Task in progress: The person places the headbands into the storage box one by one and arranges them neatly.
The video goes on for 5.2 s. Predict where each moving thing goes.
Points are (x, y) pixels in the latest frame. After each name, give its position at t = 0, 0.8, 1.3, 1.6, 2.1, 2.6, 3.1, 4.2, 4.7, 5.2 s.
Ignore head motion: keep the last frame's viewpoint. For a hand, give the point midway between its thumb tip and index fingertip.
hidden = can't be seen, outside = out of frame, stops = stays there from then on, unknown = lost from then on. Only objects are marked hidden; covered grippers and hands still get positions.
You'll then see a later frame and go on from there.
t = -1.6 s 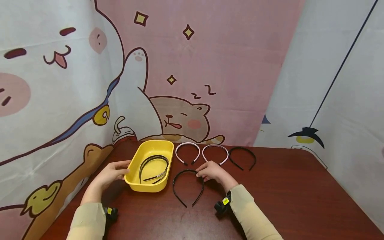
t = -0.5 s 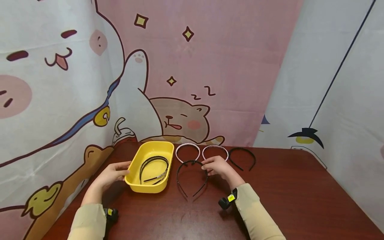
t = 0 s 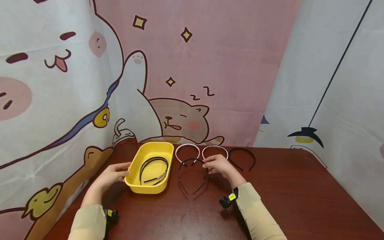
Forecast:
black headband: (193, 175) (195, 173) (194, 168) (193, 163) (191, 162) (184, 160) (179, 159) (166, 157) (160, 157) (157, 158)
right hand: (207, 165) (210, 162) (208, 157) (209, 152) (205, 151) (199, 150) (193, 150) (182, 148) (176, 148) (172, 150)

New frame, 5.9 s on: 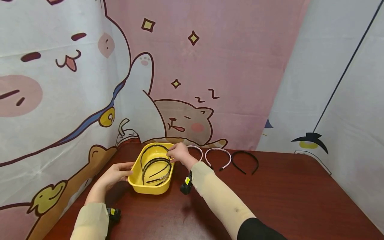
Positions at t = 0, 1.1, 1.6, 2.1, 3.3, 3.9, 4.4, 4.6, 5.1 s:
black headband: (155, 160) (155, 164) (157, 170) stops
right hand: (171, 154) (168, 155) (169, 155) (179, 150) (236, 141) (251, 145) (255, 148) (258, 150) (260, 155)

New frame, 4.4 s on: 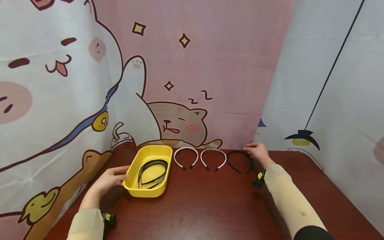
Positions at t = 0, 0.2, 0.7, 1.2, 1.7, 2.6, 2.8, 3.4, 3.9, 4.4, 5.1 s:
right hand: (250, 147) (252, 149) (254, 154) (253, 155) (253, 158) (254, 158) (254, 159) (255, 159) (258, 156) (258, 154) (257, 153)

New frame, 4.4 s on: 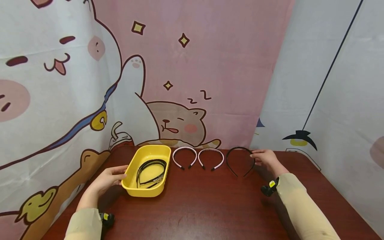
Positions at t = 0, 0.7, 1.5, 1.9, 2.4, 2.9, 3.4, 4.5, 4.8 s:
black headband: (241, 161) (240, 160) (237, 159) (235, 159) (231, 159) (229, 159) (227, 160) (222, 158) (219, 159)
right hand: (256, 154) (255, 153) (252, 152) (249, 151) (246, 151) (244, 152) (242, 152) (237, 151) (234, 152)

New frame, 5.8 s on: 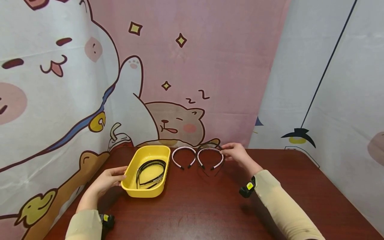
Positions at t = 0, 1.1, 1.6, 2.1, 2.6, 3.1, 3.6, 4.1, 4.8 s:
black headband: (209, 159) (201, 158) (196, 159) (192, 160) (188, 160) (183, 158) (179, 157) (176, 157) (167, 156)
right hand: (225, 150) (216, 150) (211, 151) (206, 151) (202, 151) (198, 151) (194, 151) (191, 150) (182, 150)

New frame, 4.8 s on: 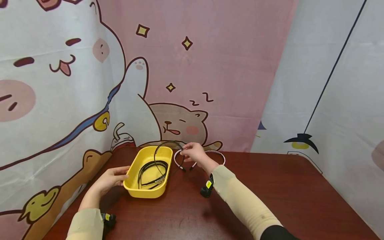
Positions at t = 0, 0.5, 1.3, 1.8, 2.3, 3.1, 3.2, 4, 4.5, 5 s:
black headband: (169, 157) (162, 159) (154, 162) (152, 164) (152, 169) stops
right hand: (185, 151) (179, 153) (171, 156) (168, 157) (167, 159) (176, 155) (180, 153) (211, 147) (223, 148) (226, 153)

